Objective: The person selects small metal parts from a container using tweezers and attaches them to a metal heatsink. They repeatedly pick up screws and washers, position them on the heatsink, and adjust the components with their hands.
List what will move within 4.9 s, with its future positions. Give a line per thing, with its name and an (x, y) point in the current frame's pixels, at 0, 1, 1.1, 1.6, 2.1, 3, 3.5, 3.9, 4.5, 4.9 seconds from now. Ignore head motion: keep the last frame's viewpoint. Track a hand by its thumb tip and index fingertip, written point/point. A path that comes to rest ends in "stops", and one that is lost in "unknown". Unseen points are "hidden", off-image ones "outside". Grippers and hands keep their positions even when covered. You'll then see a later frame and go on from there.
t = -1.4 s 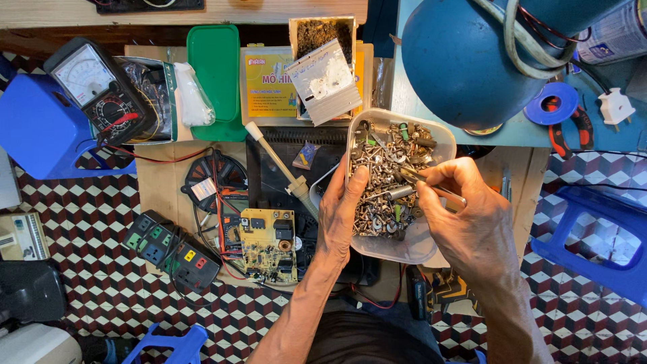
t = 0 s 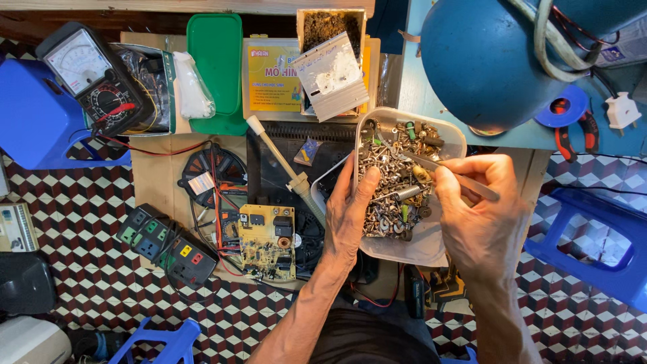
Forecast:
metal tweezers: (453, 176) (497, 185) (521, 176) (577, 166) (563, 167) (459, 183) (448, 159) (453, 195) (472, 190) (459, 165)
right hand: (444, 171)/(461, 168) (492, 173)/(515, 181) (514, 166)/(540, 174) (555, 142)/(589, 152) (550, 155)/(548, 148) (449, 181)/(458, 172) (435, 153)/(442, 141) (438, 193)/(444, 184) (454, 184)/(463, 173) (445, 157)/(452, 148)

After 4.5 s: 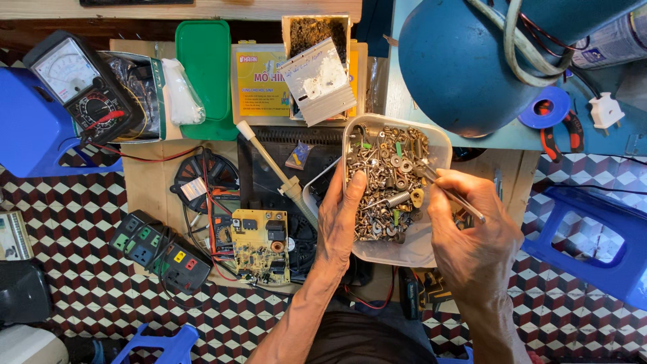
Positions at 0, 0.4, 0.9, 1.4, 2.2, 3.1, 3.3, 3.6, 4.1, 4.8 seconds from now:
clear plastic tub of screws and washers: (396, 190) (396, 190) (398, 189) (367, 222) (342, 217) (437, 211) (430, 214) stops
metal tweezers: (453, 195) (441, 170) (440, 165) (478, 196) (483, 211) (563, 259) (555, 259) (530, 260) (490, 264) (474, 236)
small metal screw: hidden hidden hidden (399, 155) (401, 174) (498, 203) (494, 206) (465, 211) (439, 190) (439, 213)
left hand: (357, 177)/(356, 151) (357, 178)/(353, 151) (359, 180)/(351, 154) (327, 225)/(328, 196) (306, 230)/(304, 197) (417, 224)/(399, 191) (422, 209)/(418, 187) (453, 213)/(461, 194) (431, 203)/(440, 185) (431, 226)/(434, 214)
right hand: (436, 189)/(443, 178) (426, 163)/(433, 154) (426, 160)/(434, 154) (473, 198)/(488, 192) (488, 215)/(498, 214) (571, 268)/(591, 271) (562, 267)/(582, 269) (532, 271)/(550, 270) (540, 257)/(507, 250) (452, 222)/(445, 213)

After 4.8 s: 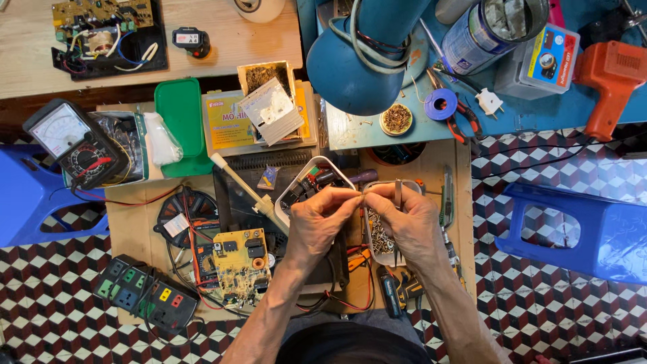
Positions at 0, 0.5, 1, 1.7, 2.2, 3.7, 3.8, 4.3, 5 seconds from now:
metal tweezers: (397, 212) (391, 217) (395, 196) (386, 175) (390, 181) hidden (361, 254) stops
finned aluminium heatsink: (270, 111) (270, 111) (270, 111) (270, 111) (273, 111) (329, 174) (331, 172) (339, 158) (333, 150)
small metal screw: (362, 194) (355, 194) (354, 180) (342, 170) (346, 180) (358, 173) (358, 171) (355, 151) (346, 153)
left hand: (356, 203)/(358, 195) (344, 202)/(350, 193) (341, 183)/(349, 177) (275, 160)/(275, 145) (290, 146)/(246, 87) (309, 178)/(340, 153) (310, 173)/(333, 148) (319, 161)/(324, 128) (301, 147)/(337, 120)
right hand: (372, 198)/(369, 196) (366, 195)/(360, 195) (365, 182)/(362, 179) (353, 173)/(349, 170) (357, 185)/(351, 185) (369, 173)/(364, 184) (369, 173)/(361, 179) (370, 150)/(365, 145) (357, 147)/(353, 141)

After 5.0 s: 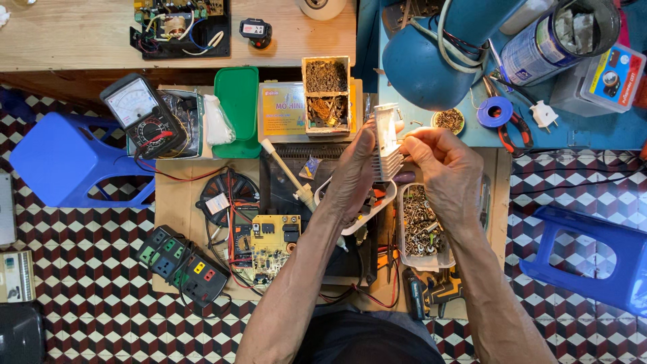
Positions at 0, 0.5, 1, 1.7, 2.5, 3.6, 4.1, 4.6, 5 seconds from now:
finned aluminium heatsink: (387, 143) (385, 151) (384, 152) (385, 155) (388, 158) (388, 164) (389, 162) (389, 158) (389, 155)
left hand: (364, 133)/(392, 116) (359, 146)/(391, 134) (361, 145)/(396, 137) (369, 151)/(388, 129) (373, 154)/(388, 132) (375, 165)/(384, 136) (378, 167)/(385, 132) (375, 157)/(389, 128) (377, 153)/(388, 123)
right hand: (411, 142)/(408, 136) (399, 157)/(400, 155) (398, 157)/(400, 155) (400, 155)/(399, 159) (399, 161)/(402, 163) (404, 157)/(397, 161) (401, 158)/(398, 163) (402, 152)/(401, 150) (401, 149)/(399, 152)

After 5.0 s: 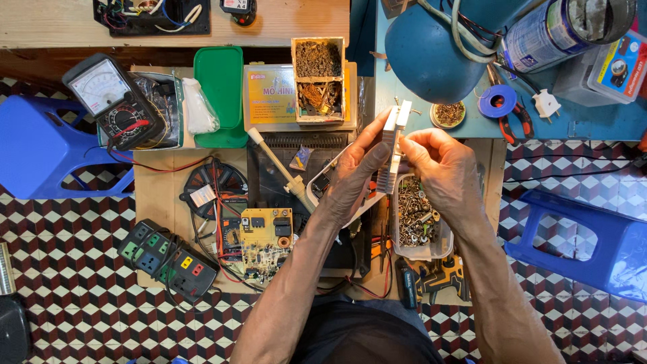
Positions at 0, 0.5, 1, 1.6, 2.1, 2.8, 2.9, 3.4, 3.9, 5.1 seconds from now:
finned aluminium heatsink: (392, 148) (393, 147) (393, 146) (390, 145) (382, 146) (384, 148) (384, 148) (385, 164) (380, 159) (362, 163)
left hand: (382, 149)/(390, 111) (384, 153)/(390, 110) (383, 150)/(391, 110) (379, 149)/(389, 111) (373, 140)/(382, 113) (375, 146)/(378, 116) (371, 143)/(381, 119) (368, 139)/(390, 157) (375, 147)/(374, 128) (354, 150)/(356, 132)
right hand: (406, 141)/(402, 143) (408, 142)/(404, 142) (407, 145)/(404, 141) (405, 145)/(402, 144) (408, 148)/(407, 141) (399, 149)/(400, 145) (399, 149)/(403, 145) (389, 172)/(393, 161) (397, 158)/(399, 157) (378, 161)/(371, 167)

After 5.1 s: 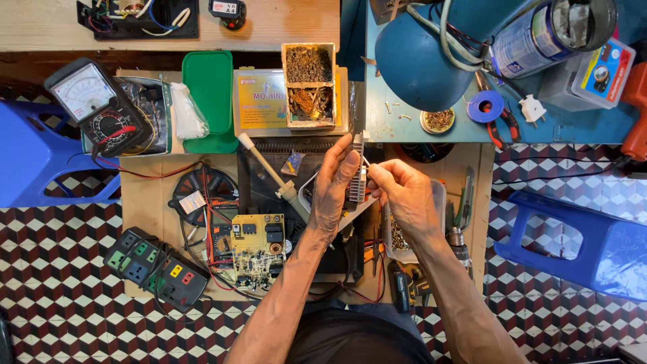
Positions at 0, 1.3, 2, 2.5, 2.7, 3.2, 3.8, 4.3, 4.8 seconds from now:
finned aluminium heatsink: (358, 170) (338, 203) (333, 206) (348, 204) (355, 203) (377, 201) stops
left hand: (351, 157)/(351, 139) (331, 194)/(318, 181) (338, 182)/(323, 160) (393, 149)/(394, 124) (397, 146)/(402, 129) (399, 137)/(400, 124) (387, 119)/(382, 108) (395, 120)/(388, 100) (405, 127)/(387, 96)
right hand: (374, 167)/(366, 174) (409, 99)/(409, 93) (405, 106)/(407, 111) (405, 132)/(400, 132) (411, 138)/(403, 137) (423, 132)/(416, 121) (413, 118)/(411, 110) (417, 121)/(414, 114) (431, 127)/(427, 121)

